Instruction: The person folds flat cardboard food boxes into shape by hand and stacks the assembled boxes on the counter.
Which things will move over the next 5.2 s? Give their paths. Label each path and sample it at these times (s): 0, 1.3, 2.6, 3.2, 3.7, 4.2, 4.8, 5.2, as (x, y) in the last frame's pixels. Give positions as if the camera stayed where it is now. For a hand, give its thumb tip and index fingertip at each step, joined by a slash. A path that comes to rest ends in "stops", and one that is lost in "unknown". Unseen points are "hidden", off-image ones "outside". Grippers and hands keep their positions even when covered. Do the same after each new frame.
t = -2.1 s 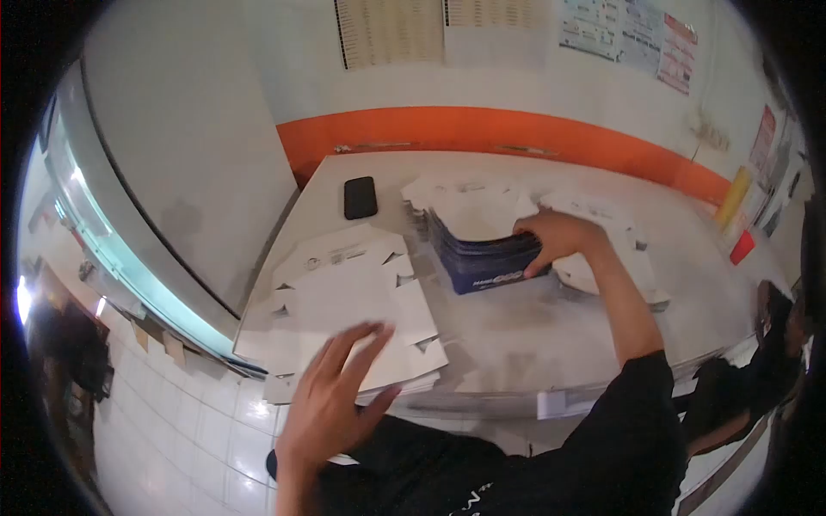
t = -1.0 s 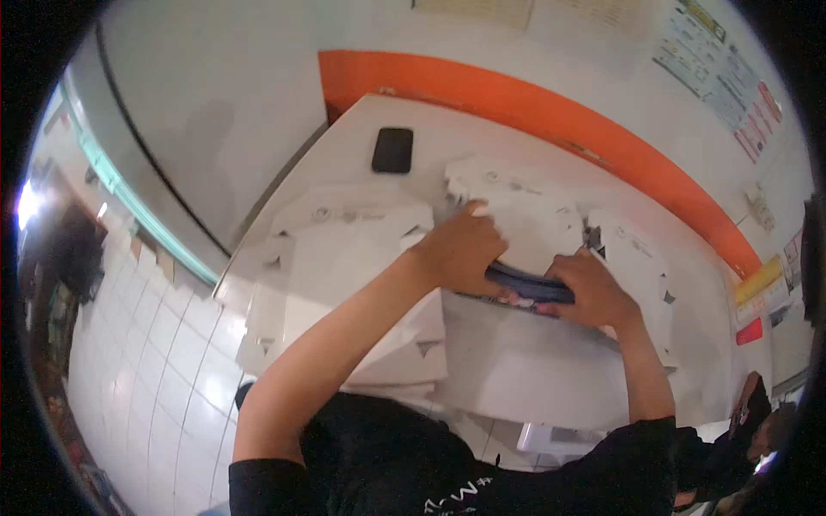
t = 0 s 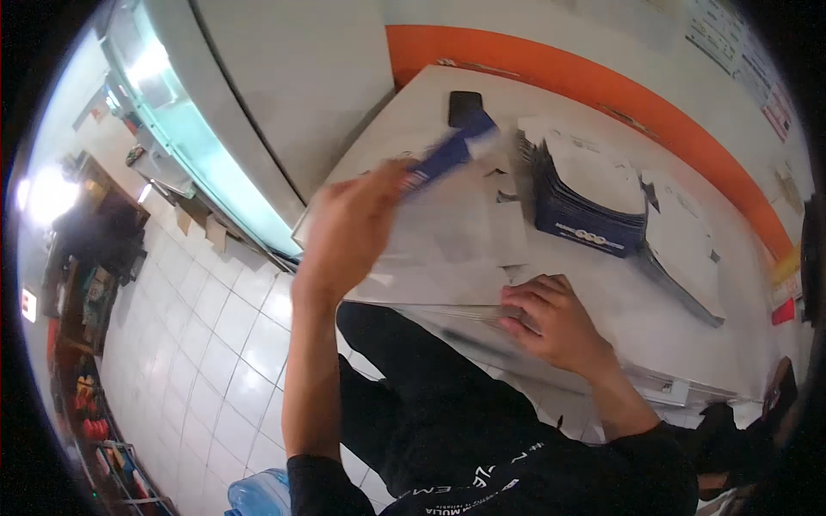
navy and white cardboard food box: (432, 200) (209, 441) (278, 435) (299, 320) (592, 162) (588, 169) (577, 168) hidden
navy and white cardboard food box: hidden (429, 221) (429, 221) (429, 221) (429, 221) (429, 221) (431, 210) (451, 187)
left hand: (390, 187)/(404, 170) (227, 451)/(228, 433) (308, 447)/(278, 415) (311, 495)/(299, 474) (340, 490)/(323, 439) (388, 451)/(379, 392) (455, 276)/(458, 259) (409, 312)/(431, 267)
right hand: (509, 332)/(508, 300) (249, 437)/(224, 423) (317, 443)/(297, 437) (446, 329)/(440, 320) (633, 204)/(627, 204) (554, 209)/(567, 177) (538, 328)/(534, 303) (433, 369)/(431, 285)

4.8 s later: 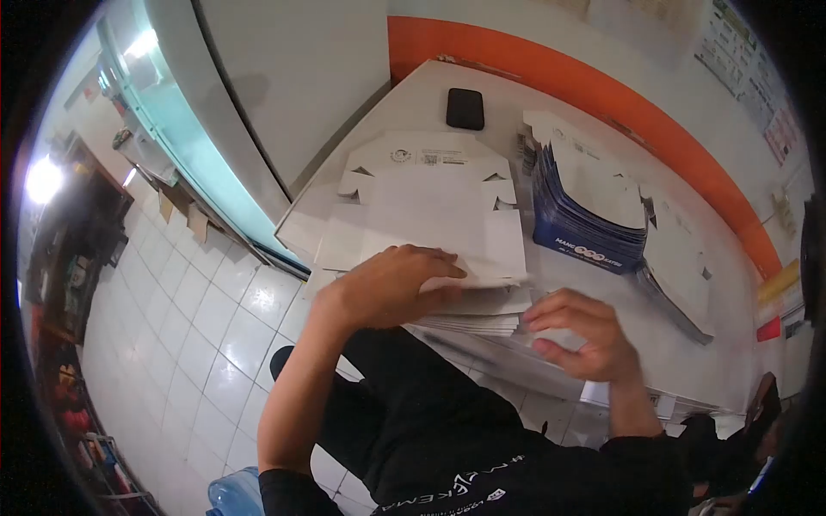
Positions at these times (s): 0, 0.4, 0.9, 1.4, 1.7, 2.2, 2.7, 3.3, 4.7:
navy and white cardboard food box: (426, 213) (454, 193) (212, 437) (229, 412) (292, 389) (296, 431) (266, 451) (440, 107) (591, 182)
left hand: (452, 289)/(454, 269) (410, 338)/(439, 292) (233, 469)/(223, 444) (256, 434)/(275, 416) (343, 471)/(330, 432) (305, 437)/(312, 433) (295, 452)/(248, 404) (248, 515)/(207, 502) (408, 391)/(413, 346)
right hand: (539, 349)/(536, 323) (432, 396)/(431, 303) (306, 497)/(259, 470) (284, 427)/(251, 413) (328, 322)/(329, 328) (320, 412)/(313, 411) (307, 437)/(285, 435) (557, 231)/(530, 199) (555, 226)/(570, 194)

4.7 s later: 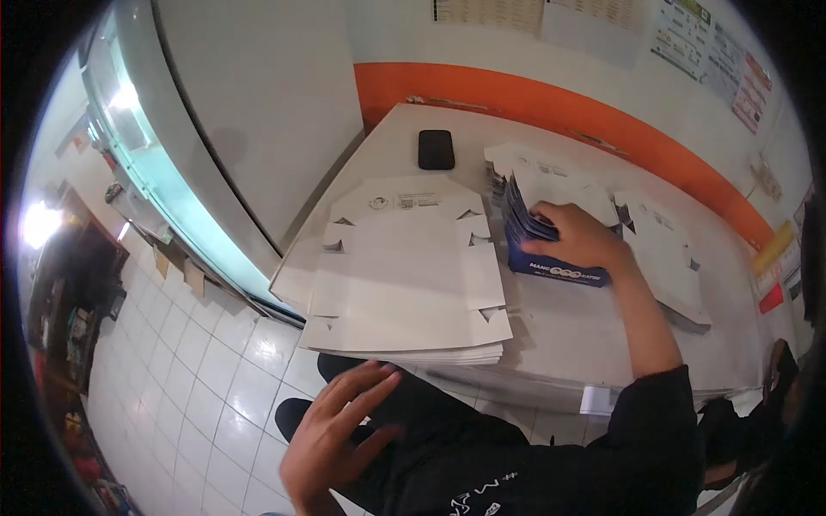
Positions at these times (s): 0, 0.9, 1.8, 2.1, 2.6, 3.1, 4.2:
navy and white cardboard food box: (407, 271) (403, 241) (412, 214) (187, 350) (207, 461) (257, 424) (317, 433)
left hand: (400, 421)/(399, 381) (438, 306)/(436, 303) (399, 392)/(415, 345) (212, 488)/(193, 426) (228, 475)/(214, 456) (251, 439)/(261, 424) (308, 487)/(305, 474)
right hand: (527, 253)/(539, 219) (493, 350)/(493, 333) (415, 413)/(420, 328) (321, 474)/(276, 483) (301, 490)/(269, 494) (298, 445)/(271, 416) (316, 473)/(297, 472)

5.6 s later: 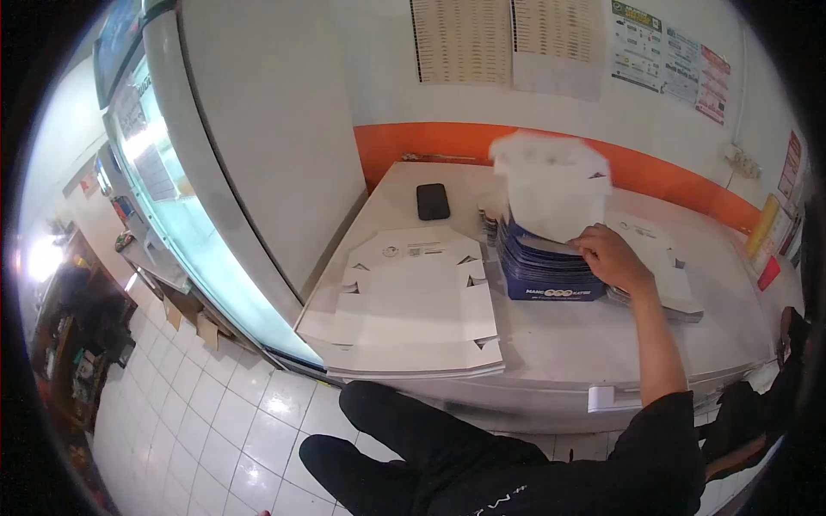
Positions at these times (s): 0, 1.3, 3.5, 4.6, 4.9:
navy and white cardboard food box: (552, 193) (543, 230) stops
navy and white cardboard food box: (416, 303) (416, 303) (247, 444) (332, 482) (330, 473)
left hand: outside (457, 380)/(457, 324) (292, 460)/(272, 457) (339, 514)/(330, 497) (329, 507)/(319, 491)
right hand: (584, 253)/(576, 246) (569, 295)/(572, 262) (337, 478)/(290, 450) (353, 467)/(337, 471) (333, 492)/(314, 484)

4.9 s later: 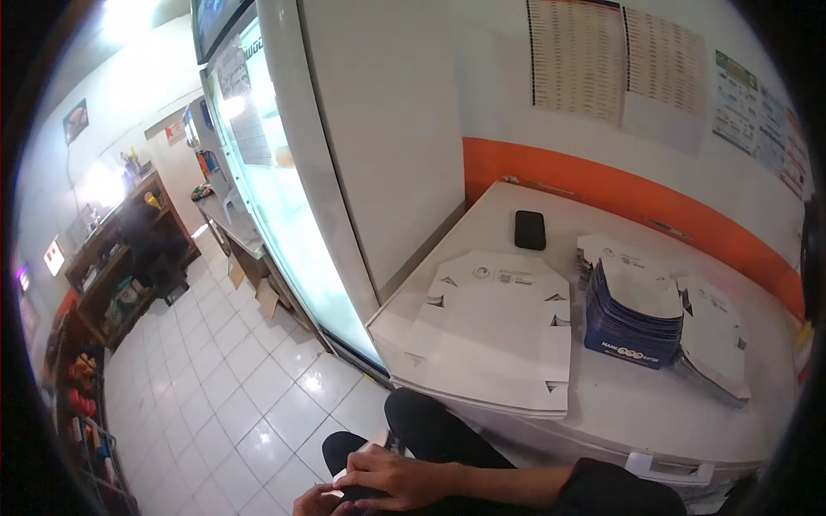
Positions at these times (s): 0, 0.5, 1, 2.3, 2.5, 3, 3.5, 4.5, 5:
navy and white cardboard food box: (361, 475) (333, 477) hidden (621, 296) (628, 291) (622, 296) stops
navy and white cardboard food box: (493, 329) (493, 329) (493, 329) (493, 329) (491, 333) (506, 326) (303, 376) (330, 463) (373, 480)
left hand: (342, 503)/(338, 485) outside/(310, 487) unknown
right hand: (359, 495)/(342, 482) outside/(351, 509) unknown

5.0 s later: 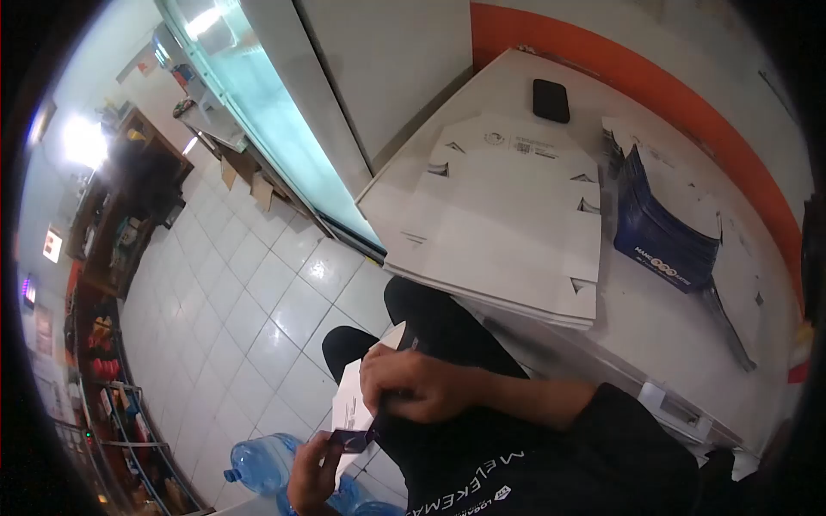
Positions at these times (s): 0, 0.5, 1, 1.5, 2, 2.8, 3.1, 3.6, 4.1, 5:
navy and white cardboard food box: (365, 400) (326, 410) (320, 431) (611, 92) (679, 180) (667, 190) stops
navy and white cardboard food box: (506, 219) (506, 219) (506, 219) (506, 219) (506, 219) (506, 219) (509, 213) (521, 187) (296, 286) (259, 315)
left hand: (340, 444)/(339, 439) (345, 446)/(306, 400) (353, 470)/(328, 426) (282, 490)/(256, 475) (371, 464)/(371, 416) (518, 361)/(538, 308) (527, 289)/(532, 263) (520, 232)/(534, 220) (282, 455)/(317, 338) (331, 397)/(322, 356)
right hand: (388, 406)/(368, 406) (353, 430)/(332, 416) (360, 456)/(326, 452) (648, 250)/(645, 225) (704, 231)/(699, 236) (676, 242)/(692, 230) (683, 240)/(697, 232) (567, 363)/(569, 328) (403, 446)/(367, 376) (329, 352)/(316, 323)

